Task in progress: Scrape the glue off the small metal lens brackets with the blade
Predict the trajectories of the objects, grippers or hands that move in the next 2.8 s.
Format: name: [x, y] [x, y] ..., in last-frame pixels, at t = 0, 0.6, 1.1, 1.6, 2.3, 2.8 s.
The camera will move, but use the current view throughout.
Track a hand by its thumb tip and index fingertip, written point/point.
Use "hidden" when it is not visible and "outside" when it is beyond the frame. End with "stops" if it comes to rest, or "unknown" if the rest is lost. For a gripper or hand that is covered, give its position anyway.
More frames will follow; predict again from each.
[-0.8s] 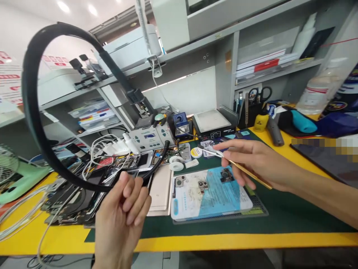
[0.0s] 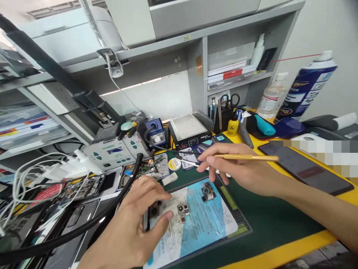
gold-handled craft knife: [235, 157] [233, 195] [228, 193] [225, 190] [232, 193] [235, 193]
left hand: [169, 211]/[173, 204] [176, 214]/[180, 208] [175, 211]/[178, 205] stops
right hand: [206, 159]/[202, 164] [214, 198]/[203, 188] [213, 198]/[198, 185] [211, 198]/[198, 183] [217, 192]/[203, 189] [219, 191]/[203, 191]

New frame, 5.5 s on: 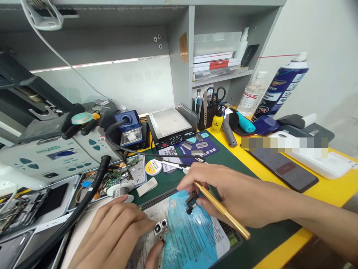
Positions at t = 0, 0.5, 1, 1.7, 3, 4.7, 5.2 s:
gold-handled craft knife: [217, 205] [242, 200] [223, 192] [218, 209] [220, 268] hidden [197, 260]
black camera module with large round lens: [192, 202] [193, 223] [189, 198] [186, 198] stops
right hand: [208, 207]/[183, 195] [207, 232]/[191, 212] [191, 200]/[190, 193] [181, 220]/[171, 226] [195, 240]/[186, 265] unknown

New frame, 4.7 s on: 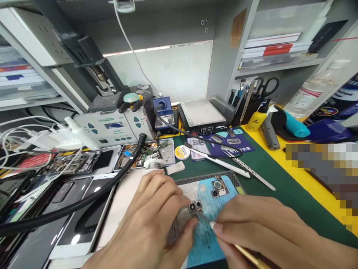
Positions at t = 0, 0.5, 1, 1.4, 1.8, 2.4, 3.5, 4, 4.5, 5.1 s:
gold-handled craft knife: hidden [232, 243] [232, 242] [233, 242] [228, 245] [230, 248] hidden hidden [248, 244] [261, 219]
left hand: [188, 212]/[193, 211] [188, 211]/[190, 214] [186, 211]/[188, 216] [186, 212]/[190, 213] [185, 211]/[188, 212] [186, 209]/[189, 214] [185, 212]/[189, 212] [184, 214]/[192, 211] [186, 214]/[195, 212] [184, 214]/[199, 216]

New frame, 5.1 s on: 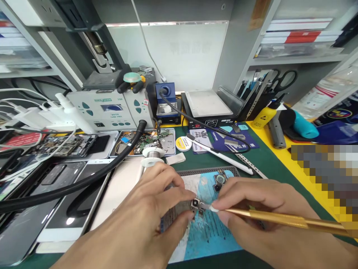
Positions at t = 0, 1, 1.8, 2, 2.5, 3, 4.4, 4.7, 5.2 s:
gold-handled craft knife: [268, 217] [273, 228] [272, 229] [272, 230] [268, 235] [265, 237] [249, 240] stops
left hand: [184, 206]/[199, 209] [184, 207]/[202, 203] [186, 208]/[204, 205] [187, 204]/[204, 201] [187, 209]/[193, 212] [191, 209]/[195, 208] [195, 206]/[194, 210] stops
right hand: [227, 214]/[218, 220] [227, 213]/[216, 223] [227, 212]/[217, 224] [223, 211]/[216, 225] [226, 212]/[218, 224] [231, 211]/[223, 228] [229, 214]/[219, 226] [226, 214]/[217, 225] [227, 212]/[216, 222]

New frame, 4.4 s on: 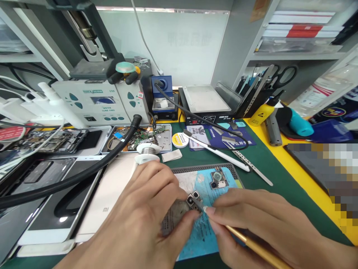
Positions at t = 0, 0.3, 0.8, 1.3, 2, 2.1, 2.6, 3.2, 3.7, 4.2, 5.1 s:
gold-handled craft knife: [246, 240] [245, 240] [247, 238] [252, 239] [261, 237] [261, 237] [262, 235] [272, 232] [270, 239] stops
left hand: [191, 204]/[190, 209] [189, 204]/[189, 209] [190, 202]/[189, 208] [189, 203]/[189, 208] [183, 205]/[191, 209] [183, 204]/[192, 209] [182, 204]/[194, 204] [179, 202]/[194, 203] [178, 201]/[192, 204] [178, 203]/[194, 207] [180, 205]/[193, 207]
right hand: [226, 213]/[215, 226] [223, 212]/[213, 224] [224, 211]/[213, 221] [222, 209]/[211, 216] [220, 207]/[213, 218] [220, 208]/[213, 220] [219, 207]/[212, 211] [226, 207]/[222, 220] [227, 210]/[224, 226] [228, 212]/[225, 230] [225, 213]/[221, 229]

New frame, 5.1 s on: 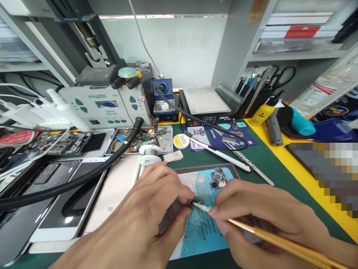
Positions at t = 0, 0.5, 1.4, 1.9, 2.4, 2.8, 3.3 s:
gold-handled craft knife: [266, 236] [271, 230] [271, 231] [274, 229] [279, 228] [278, 234] [254, 240]
right hand: [225, 211]/[220, 226] [224, 205]/[221, 219] [223, 208]/[218, 223] [226, 208]/[222, 223] [231, 209]/[227, 227] [229, 213]/[227, 226] [225, 211]/[219, 223]

